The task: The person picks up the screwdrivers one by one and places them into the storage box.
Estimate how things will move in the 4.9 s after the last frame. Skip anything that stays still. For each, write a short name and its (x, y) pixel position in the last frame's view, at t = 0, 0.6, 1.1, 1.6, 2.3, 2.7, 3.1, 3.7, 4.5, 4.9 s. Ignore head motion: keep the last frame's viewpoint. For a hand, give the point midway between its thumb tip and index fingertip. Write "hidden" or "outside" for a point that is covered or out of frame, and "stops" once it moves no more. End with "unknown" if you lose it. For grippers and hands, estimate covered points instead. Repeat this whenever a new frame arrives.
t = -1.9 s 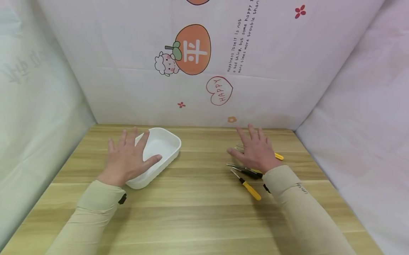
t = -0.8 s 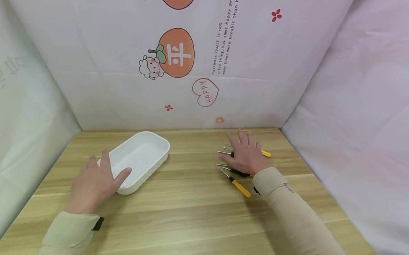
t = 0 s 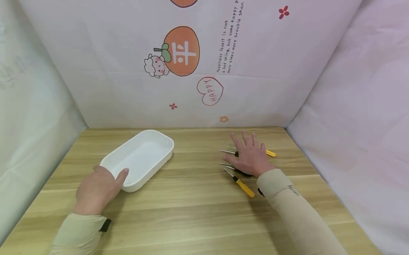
white plastic storage box: (139, 159) (137, 158) (140, 158) (149, 159) (156, 163) (158, 164) stops
left hand: (115, 170) (117, 172) (122, 169) (122, 167) (128, 167) stops

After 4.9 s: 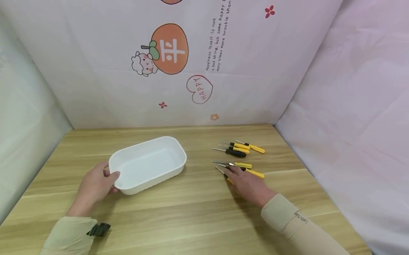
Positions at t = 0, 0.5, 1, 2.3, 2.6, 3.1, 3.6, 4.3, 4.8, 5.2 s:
white plastic storage box: (148, 165) (148, 166) (148, 166) (149, 167) (151, 167) (155, 168) (158, 169) (165, 170) (169, 171) (171, 172)
yellow-handled screwdriver with black collar: (229, 178) (228, 177) (229, 177) (226, 166) (224, 161) (222, 157) (216, 153) (207, 151) (202, 149) (196, 152)
left hand: (119, 169) (119, 169) (119, 170) (120, 169) (122, 169) (126, 169) (128, 167) (136, 167) (140, 168) (142, 168)
right hand: (231, 177) (232, 178) (232, 178) (228, 164) (227, 162) (226, 159) (221, 155) (212, 153) (203, 148) (197, 153)

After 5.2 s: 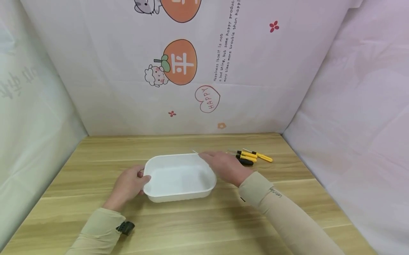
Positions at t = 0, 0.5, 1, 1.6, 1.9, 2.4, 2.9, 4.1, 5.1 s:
yellow-handled screwdriver with black collar: (204, 157) (197, 160) (191, 162) (190, 166) (189, 169) (190, 172) (189, 171) (192, 170) (193, 169)
right hand: (204, 159) (199, 160) (196, 164) (196, 167) (196, 170) (196, 174) (196, 171) (198, 167) (199, 162)

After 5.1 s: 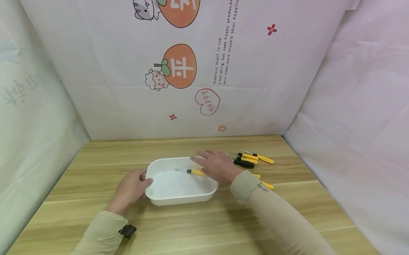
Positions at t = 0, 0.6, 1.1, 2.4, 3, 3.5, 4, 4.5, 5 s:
right hand: (199, 164) (205, 161) (214, 157) (241, 155) (249, 155) (253, 155) (257, 155) (259, 156) (262, 156)

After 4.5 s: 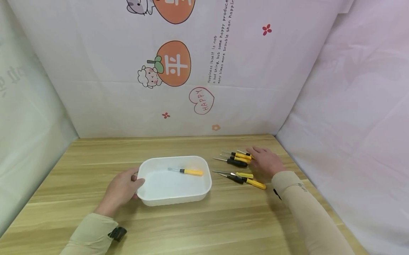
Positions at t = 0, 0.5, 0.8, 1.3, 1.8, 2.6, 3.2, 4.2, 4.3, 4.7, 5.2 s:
right hand: (252, 156) (255, 156) (257, 157) (258, 158) (259, 160) (260, 159) (260, 159) (261, 159) (261, 159) (260, 155) (256, 154)

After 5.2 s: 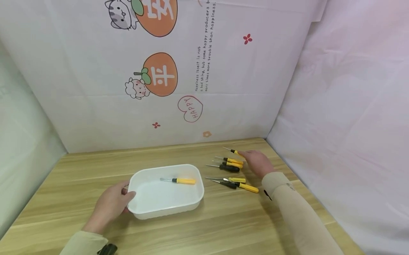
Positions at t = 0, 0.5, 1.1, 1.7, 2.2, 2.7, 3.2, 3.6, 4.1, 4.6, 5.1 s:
yellow-handled screwdriver with black collar: (238, 153) (232, 152) (227, 151) (217, 151) (209, 152) (203, 154) (197, 155) (190, 159) (183, 163) (178, 167) (175, 172)
right hand: (247, 157) (242, 155) (235, 154) (227, 153) (220, 153) (213, 155) (208, 158) (202, 160) (195, 165) (189, 170) (185, 174)

